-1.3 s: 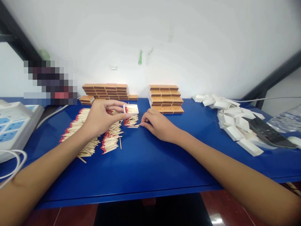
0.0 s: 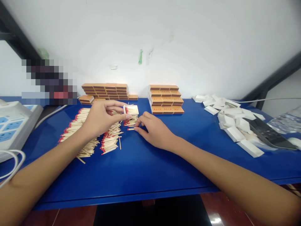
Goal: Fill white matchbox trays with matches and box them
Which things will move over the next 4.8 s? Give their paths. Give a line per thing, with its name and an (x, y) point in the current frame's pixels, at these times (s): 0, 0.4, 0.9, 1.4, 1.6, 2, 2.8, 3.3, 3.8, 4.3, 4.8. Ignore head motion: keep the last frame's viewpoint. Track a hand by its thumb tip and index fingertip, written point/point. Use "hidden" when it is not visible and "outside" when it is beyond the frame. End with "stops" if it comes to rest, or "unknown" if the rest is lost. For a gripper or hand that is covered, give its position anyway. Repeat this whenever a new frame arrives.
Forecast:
white matchbox tray: (132, 110) (131, 110) (131, 111) (131, 111) (131, 111) (132, 113) (131, 111) (137, 118) (139, 120) (131, 107) (130, 107)
small bunch of red-tipped matches: (132, 129) (133, 130) (134, 131) (134, 132) (134, 133) (137, 125) (136, 129) (140, 114) hidden hidden hidden
left hand: (133, 115)/(127, 108) (133, 116)/(127, 108) (133, 117)/(128, 110) (132, 118)/(128, 110) (132, 118)/(128, 110) (134, 119)/(129, 110) (132, 118)/(128, 110) (138, 123)/(134, 114) (139, 127)/(136, 116) (132, 115)/(126, 106) (130, 115)/(125, 106)
right hand: (137, 128)/(138, 128) (137, 128)/(139, 130) (138, 131)/(138, 130) (137, 132)/(140, 133) (138, 132)/(141, 135) (142, 124)/(143, 126) (141, 128)/(142, 131) (144, 114)/(146, 118) (144, 116)/(144, 117) (142, 119)/(142, 120) (136, 126)/(135, 126)

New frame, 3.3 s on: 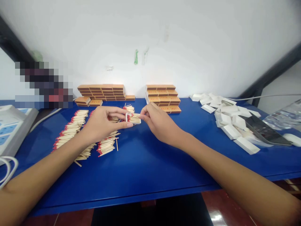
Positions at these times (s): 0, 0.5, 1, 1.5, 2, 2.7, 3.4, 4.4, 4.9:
white matchbox tray: (134, 119) (136, 121) (128, 108) (127, 108) (127, 109) (127, 110) (128, 114) (134, 120) (128, 110)
small bunch of red-tipped matches: hidden hidden hidden (128, 128) (128, 129) (129, 132) (136, 120) hidden hidden
left hand: (134, 124)/(131, 115) (136, 128)/(133, 117) (128, 117)/(122, 107) (127, 116)/(122, 108) (127, 116)/(122, 108) (129, 116)/(124, 109) (130, 120)/(125, 112) (135, 128)/(131, 117) (128, 118)/(122, 108)
right hand: (141, 115)/(143, 119) (140, 117)/(141, 117) (139, 119)/(139, 121) (133, 127)/(132, 127) (133, 128)/(133, 130) (134, 130)/(136, 131) (142, 119)/(144, 122) (139, 120)/(140, 122) (140, 116)/(140, 118)

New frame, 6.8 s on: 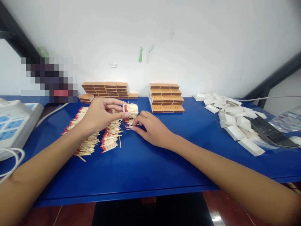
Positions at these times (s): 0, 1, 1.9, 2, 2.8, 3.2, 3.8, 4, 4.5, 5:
white matchbox tray: (131, 109) (133, 114) (138, 118) (138, 118) (131, 108) (131, 108) (130, 108) (130, 110) (136, 117) (137, 118)
small bunch of red-tipped matches: (130, 128) (139, 115) hidden hidden hidden hidden hidden hidden hidden hidden
small bunch of red-tipped matches: hidden hidden hidden hidden (133, 125) (132, 127) (133, 129) (135, 125) (138, 114) hidden
left hand: (132, 116)/(127, 107) (135, 122)/(131, 112) (138, 126)/(133, 115) (138, 124)/(133, 113) (132, 115)/(127, 107) (132, 116)/(127, 107) (132, 116)/(127, 106) (131, 117)/(125, 107) (137, 125)/(133, 113) (137, 127)/(132, 114)
right hand: (133, 128)/(134, 128) (144, 114)/(145, 116) (144, 114)/(145, 113) (143, 113)/(145, 113) (138, 125)/(139, 127) (137, 127)/(138, 127) (138, 126)/(139, 129) (142, 122)/(142, 124) (144, 115)/(144, 117) (143, 116)/(144, 116)

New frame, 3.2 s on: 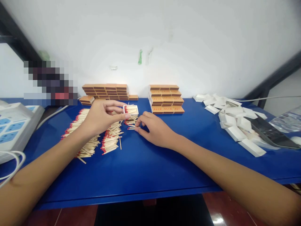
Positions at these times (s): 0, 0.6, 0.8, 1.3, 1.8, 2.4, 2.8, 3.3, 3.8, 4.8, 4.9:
white matchbox tray: (131, 109) (130, 110) (130, 111) (136, 118) (137, 119) (137, 119) (138, 120) (131, 108) stops
small bunch of red-tipped matches: (132, 128) (133, 130) (135, 126) (138, 116) hidden hidden hidden hidden hidden hidden hidden
left hand: (132, 117)/(127, 108) (132, 117)/(127, 108) (131, 118)/(125, 109) (137, 126)/(133, 114) (137, 128)/(133, 115) (138, 128)/(134, 116) (138, 127)/(133, 117) (131, 115)/(126, 107) stops
right hand: (137, 128)/(138, 128) (138, 128)/(140, 130) (142, 123)/(142, 126) (144, 116)/(144, 118) (143, 117)/(144, 117) (139, 117)/(142, 118) (140, 117)/(142, 118) (141, 122)/(141, 121) (138, 125)/(135, 124) (143, 125)/(144, 128) (145, 126)/(147, 128)

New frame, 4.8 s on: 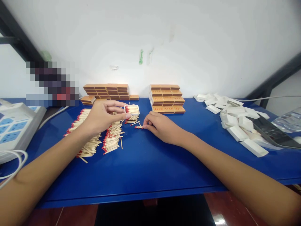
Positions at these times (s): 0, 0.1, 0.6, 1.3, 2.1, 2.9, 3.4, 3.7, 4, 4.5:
white matchbox tray: (132, 109) (132, 109) (132, 110) (132, 110) (132, 110) (132, 111) (133, 111) (134, 114) (140, 120) (141, 119)
small bunch of red-tipped matches: (139, 127) (141, 127) (145, 129) (143, 129) (144, 129) (143, 131) (143, 133) (144, 120) (141, 118) hidden
left hand: (133, 117)/(127, 108) (133, 117)/(128, 108) (135, 120)/(128, 109) (135, 118)/(128, 108) (134, 118)/(128, 108) (134, 120)/(128, 109) (134, 120)/(129, 110) (135, 121)/(130, 112) (138, 127)/(133, 115) (140, 128)/(134, 116)
right hand: (144, 125)/(145, 128) (146, 126)/(148, 128) (149, 124)/(148, 127) (148, 128)/(149, 132) (153, 127)/(154, 131) (148, 128)/(149, 132) (148, 130)/(149, 134) (150, 119)/(150, 122) (146, 120)/(147, 122) (146, 120)/(147, 122)

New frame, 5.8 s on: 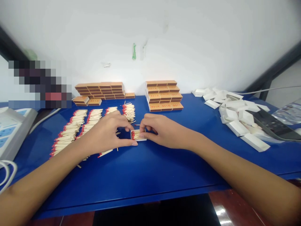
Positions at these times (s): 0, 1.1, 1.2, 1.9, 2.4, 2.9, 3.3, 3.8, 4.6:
white matchbox tray: (139, 135) (139, 136) (139, 135) (138, 125) (139, 119) (140, 115) (172, 109) (167, 117) (166, 115)
orange matchbox sleeve: (130, 95) (130, 95) (130, 95) (130, 95) (130, 93) (141, 105) (152, 118) (153, 126) (150, 118)
left hand: (139, 145)/(133, 134) (138, 145)/(133, 135) (137, 145)/(133, 134) (85, 96)/(80, 94) (132, 92)/(129, 94) (131, 93)/(128, 95) (150, 121)/(145, 122) (153, 131)/(149, 125) (149, 124)/(148, 114)
right hand: (143, 133)/(145, 135) (140, 132)/(139, 132) (138, 133)/(140, 131) (140, 133)/(144, 125) (140, 126)/(144, 118) (142, 121)/(146, 115) (176, 115)/(177, 109) (172, 122)/(171, 117) (171, 123)/(171, 115)

